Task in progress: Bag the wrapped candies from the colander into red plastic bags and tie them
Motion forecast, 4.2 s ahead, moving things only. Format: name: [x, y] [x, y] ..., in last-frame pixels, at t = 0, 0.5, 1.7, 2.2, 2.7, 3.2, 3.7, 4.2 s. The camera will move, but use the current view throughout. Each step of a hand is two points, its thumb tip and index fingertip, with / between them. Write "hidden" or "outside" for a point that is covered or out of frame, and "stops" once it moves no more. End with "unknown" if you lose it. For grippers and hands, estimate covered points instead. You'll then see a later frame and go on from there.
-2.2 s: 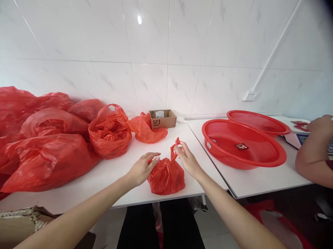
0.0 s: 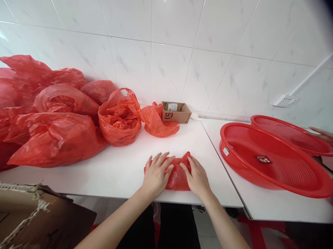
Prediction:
red plastic bag: [176, 174] [172, 174] [166, 168] [128, 228] outside outside outside [29, 220]
left hand: [170, 166]/[174, 157] [171, 171]/[175, 161] [140, 152]/[139, 161] [123, 152]/[136, 166] unknown
right hand: [184, 165]/[187, 157] [178, 170]/[184, 157] [196, 141]/[197, 142] [140, 127]/[138, 124] [146, 150]/[150, 146] [165, 176]/[168, 174] [165, 176]/[169, 174] [164, 176]/[166, 175]

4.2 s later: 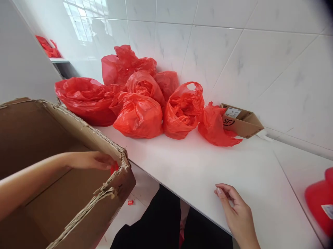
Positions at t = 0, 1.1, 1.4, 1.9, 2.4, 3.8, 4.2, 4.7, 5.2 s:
red plastic bag: [216, 128] [217, 129] [221, 160] [216, 176] [229, 178] [265, 228] [272, 239] [270, 203] [279, 210]
red candy with round white end: hidden hidden hidden hidden outside outside [309, 243] [246, 192] [246, 192]
left hand: [114, 167]/[116, 169] [216, 146]/[211, 141] [218, 191]/[217, 176] [206, 159]/[210, 153] unknown
right hand: [219, 190]/[217, 188] [225, 189]/[217, 189] [275, 210]/[267, 200] [227, 202]/[219, 195] [243, 192]/[236, 184] outside outside/[316, 221] outside/[315, 188] outside

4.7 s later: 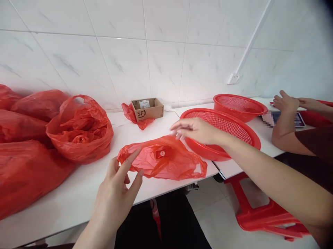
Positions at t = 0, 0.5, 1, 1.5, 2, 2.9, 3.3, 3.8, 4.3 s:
red plastic bag: [162, 159] [168, 159] [165, 160] [156, 157] [161, 162] [162, 161] [161, 158] [156, 161] [156, 160]
dark red wrapped candy: hidden [199, 137] [167, 154] [150, 158] stops
dark red wrapped candy: hidden hidden hidden hidden hidden [203, 140] [142, 170] stops
left hand: [141, 171]/[136, 149] [141, 158]/[131, 142] [138, 152]/[139, 141] [121, 165]/[109, 146] [129, 175]/[120, 155] [130, 171]/[122, 153] [129, 163]/[118, 143] [124, 165]/[111, 144] [120, 165]/[107, 145]
right hand: [180, 134]/[171, 135] [198, 141]/[198, 142] [172, 153]/[167, 152] [194, 130]/[190, 128] unknown

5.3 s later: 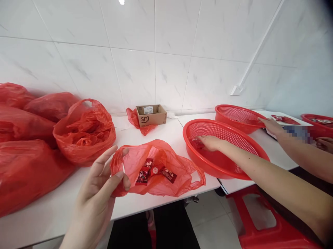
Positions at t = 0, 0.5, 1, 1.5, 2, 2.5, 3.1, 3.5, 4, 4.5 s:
red plastic bag: [158, 169] [157, 168] [147, 173] [153, 183] [122, 167] [140, 158] [133, 174] [134, 179] [133, 169] [140, 188]
red square candy packet: [199, 140] [199, 138] [153, 167] [151, 171] hidden hidden hidden hidden hidden hidden
left hand: [125, 171]/[115, 150] [122, 164]/[114, 144] [116, 173]/[106, 152] [116, 212]/[99, 188] [69, 92]/[85, 111] [90, 117]/[98, 129] [147, 133]/[145, 122] [134, 119]/[138, 140] [140, 151]/[143, 147] [136, 149]/[146, 143]

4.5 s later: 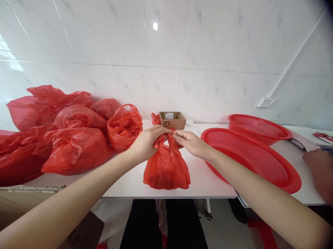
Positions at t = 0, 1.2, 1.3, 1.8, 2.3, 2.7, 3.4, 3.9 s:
red plastic bag: [166, 166] [172, 148] [173, 148] [171, 147] [171, 145] [174, 146] [170, 142] [173, 146]
left hand: [166, 138]/[173, 135] [168, 134]/[171, 133] [168, 135]/[170, 133] [165, 139]/[166, 136] [163, 143]/[167, 137] [168, 142]/[172, 136] [155, 133]/[159, 133] [177, 148]/[172, 131]
right hand: [172, 135]/[171, 143] [175, 132]/[173, 134] [175, 134]/[174, 136] [173, 139]/[175, 145] [179, 134]/[180, 140] [174, 136]/[175, 146] [178, 134]/[180, 139] [176, 135]/[172, 135]

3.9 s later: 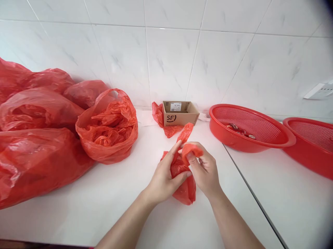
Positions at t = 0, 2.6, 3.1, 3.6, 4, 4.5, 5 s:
red plastic bag: [182, 176] outside outside hidden hidden hidden hidden
red plastic bag: hidden hidden hidden hidden hidden [113, 123] [140, 97]
left hand: [188, 173]/[181, 140] outside unknown
right hand: [188, 153]/[180, 152] [173, 161]/[176, 158] [173, 160]/[174, 159] [169, 160]/[171, 159] [167, 161]/[166, 161] [171, 159]/[168, 160] [179, 150]/[173, 150]

